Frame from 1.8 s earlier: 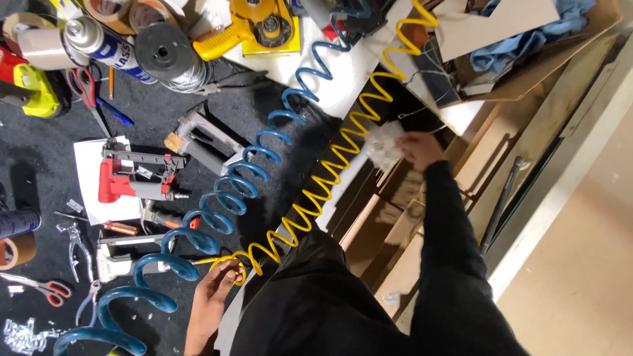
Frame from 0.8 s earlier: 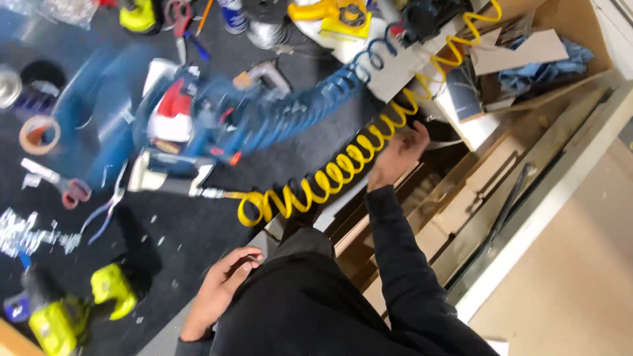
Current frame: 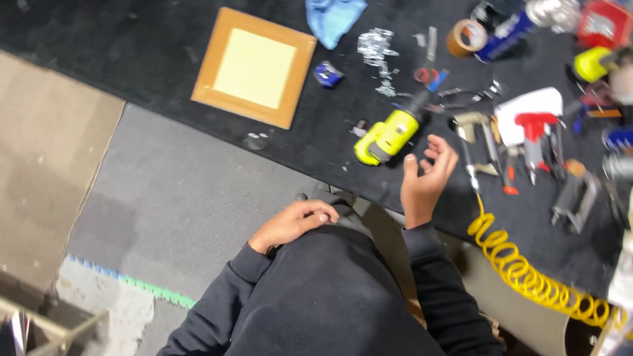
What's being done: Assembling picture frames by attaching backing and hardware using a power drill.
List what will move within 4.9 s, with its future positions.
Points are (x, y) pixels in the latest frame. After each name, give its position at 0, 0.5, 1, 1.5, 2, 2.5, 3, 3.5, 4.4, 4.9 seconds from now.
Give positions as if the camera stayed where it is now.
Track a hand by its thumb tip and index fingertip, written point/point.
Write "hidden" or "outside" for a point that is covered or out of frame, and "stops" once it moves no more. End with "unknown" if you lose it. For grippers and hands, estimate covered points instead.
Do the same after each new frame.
left hand: (327, 215)/(339, 217) (240, 181)/(248, 176) (173, 116)/(179, 117) (155, 68)/(163, 69) (168, 73)/(178, 77) (164, 67)/(174, 68) (159, 76)/(170, 76) (139, 83)/(151, 82) (160, 93)/(167, 94) (154, 101)/(162, 101)
right hand: (411, 160)/(431, 140) (315, 133)/(320, 114) (328, 107)/(346, 99) (354, 105)/(363, 106) (366, 74)/(378, 62) (372, 69)/(373, 70) (361, 72)/(365, 70) (355, 69)/(355, 64) (238, 107)/(241, 98) (240, 109)/(239, 101)

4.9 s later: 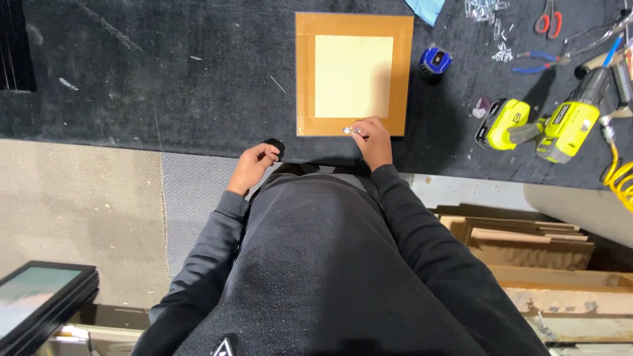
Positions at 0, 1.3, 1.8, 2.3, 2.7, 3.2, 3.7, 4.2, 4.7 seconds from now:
lime green cordless drill: (561, 127) (561, 127) (562, 131) (549, 130) (576, 124) (559, 132) (585, 121) (547, 135) (574, 134)
left hand: (273, 157)/(279, 154) (267, 139)/(260, 164) (343, 110)/(345, 114) (501, 56)/(520, 41) (506, 52)/(509, 55) (498, 49)/(510, 52) (506, 63)/(511, 55) (505, 61)/(504, 58) (519, 61)/(518, 61)
right hand: (354, 133)/(353, 126) (426, 178)/(430, 171) (502, 146)/(522, 150) (508, 135)/(511, 127) (541, 147)/(519, 130) (524, 139)/(514, 130) (555, 137)/(537, 120) (521, 143)/(534, 138) (535, 143)/(549, 134)

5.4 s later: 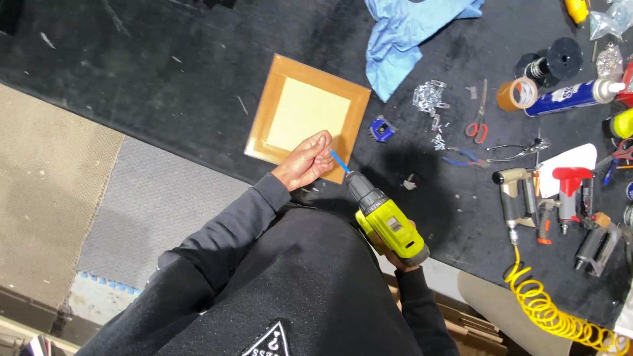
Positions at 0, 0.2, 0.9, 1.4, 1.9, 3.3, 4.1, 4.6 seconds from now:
lime green cordless drill: (389, 223) (370, 221) (317, 221) (325, 206) (315, 185) (305, 166) stops
left hand: (325, 137)/(324, 145) (298, 125)/(298, 134) (257, 110)/(251, 117) (291, 131)/(294, 129) (294, 162)/(310, 164) (300, 167)/(304, 156) (298, 162)/(300, 157) (297, 158)/(300, 155)
right hand: (390, 215)/(410, 208) (367, 212)/(385, 204) (308, 218)/(320, 209) (303, 217)/(319, 213) (301, 198)/(308, 199) (287, 174)/(308, 183) stops

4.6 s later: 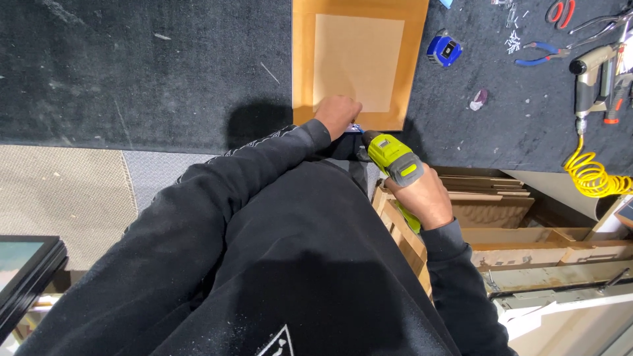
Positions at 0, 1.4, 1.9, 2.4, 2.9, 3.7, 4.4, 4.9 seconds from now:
lime green cordless drill: (393, 159) (415, 195) (404, 206) (401, 196) (395, 188) (394, 169) (386, 164) (379, 161)
left hand: (345, 118)/(348, 114) (316, 117)/(323, 110) (313, 122)/(325, 111) (321, 100)/(330, 105) (322, 99)/(327, 105) (328, 120)/(350, 123) (329, 119)/(348, 126) (324, 113)/(346, 115)
right hand: (381, 179)/(398, 174) (395, 209)/(395, 220) (381, 221)/(386, 238) (380, 215)/(388, 230) (375, 207)/(380, 201) (382, 190)/(395, 176) (375, 182)/(389, 170) (368, 180)/(389, 169)

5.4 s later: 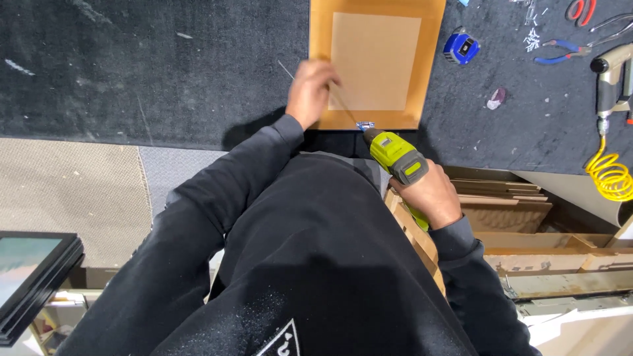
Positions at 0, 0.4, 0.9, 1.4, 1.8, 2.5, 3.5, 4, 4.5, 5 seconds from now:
square picture frame with brown taped backing: (374, 60) (374, 60) (374, 60) (374, 60) (374, 60) (374, 60) (401, 111) (355, 86) (327, 111) (91, 149)
lime green cordless drill: (396, 156) (396, 160) (400, 162) (396, 158) (436, 149) (524, 108) (519, 94) stops
small metal hanger: (365, 126) (365, 126) (365, 126) (365, 126) (365, 126) (365, 126) (396, 122) (324, 151) (255, 180) (186, 208)
left hand: (317, 90)/(339, 84) (306, 77)/(313, 54) (306, 77)/(313, 54) (306, 78)/(313, 54) (308, 76)/(313, 54) (306, 120)/(311, 92) (320, 137)/(325, 135) (290, 97)/(289, 81) (207, 182)/(229, 140) (42, 273)/outside
right hand: (389, 176)/(404, 165) (390, 182)/(402, 157) (390, 178)/(399, 158) (394, 179)/(401, 165) (432, 182)/(430, 149) (515, 104)/(532, 104) (476, 144)/(476, 123) (418, 96)/(426, 95) (445, 106)/(418, 95) (178, 113)/(145, 41)

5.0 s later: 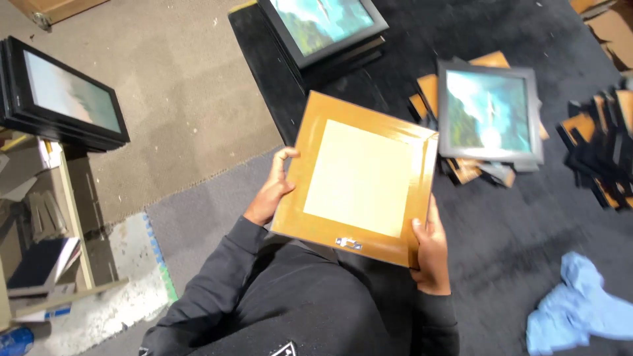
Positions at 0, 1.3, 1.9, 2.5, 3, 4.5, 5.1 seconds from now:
square picture frame with brown taped backing: (357, 178) (324, 16) (326, 21) (322, 17) (319, 16) (319, 16) hidden
square picture frame with brown taped backing: (488, 112) (488, 112) (488, 112) (488, 112) (488, 112) (534, 327) (456, 279)
small metal hanger: (348, 243) (340, 36) (346, 39) (346, 40) (341, 38) (341, 38) hidden
left hand: (295, 184)/(297, 149) (279, 29)/(268, 18) (286, 29)/(272, 17) (283, 26)/(270, 18) (252, 56)/(252, 55) (512, 341)/(504, 320) (413, 266)/(421, 249)
right hand: (416, 217)/(436, 189) outside outside outside (435, 138)/(424, 144) outside outside

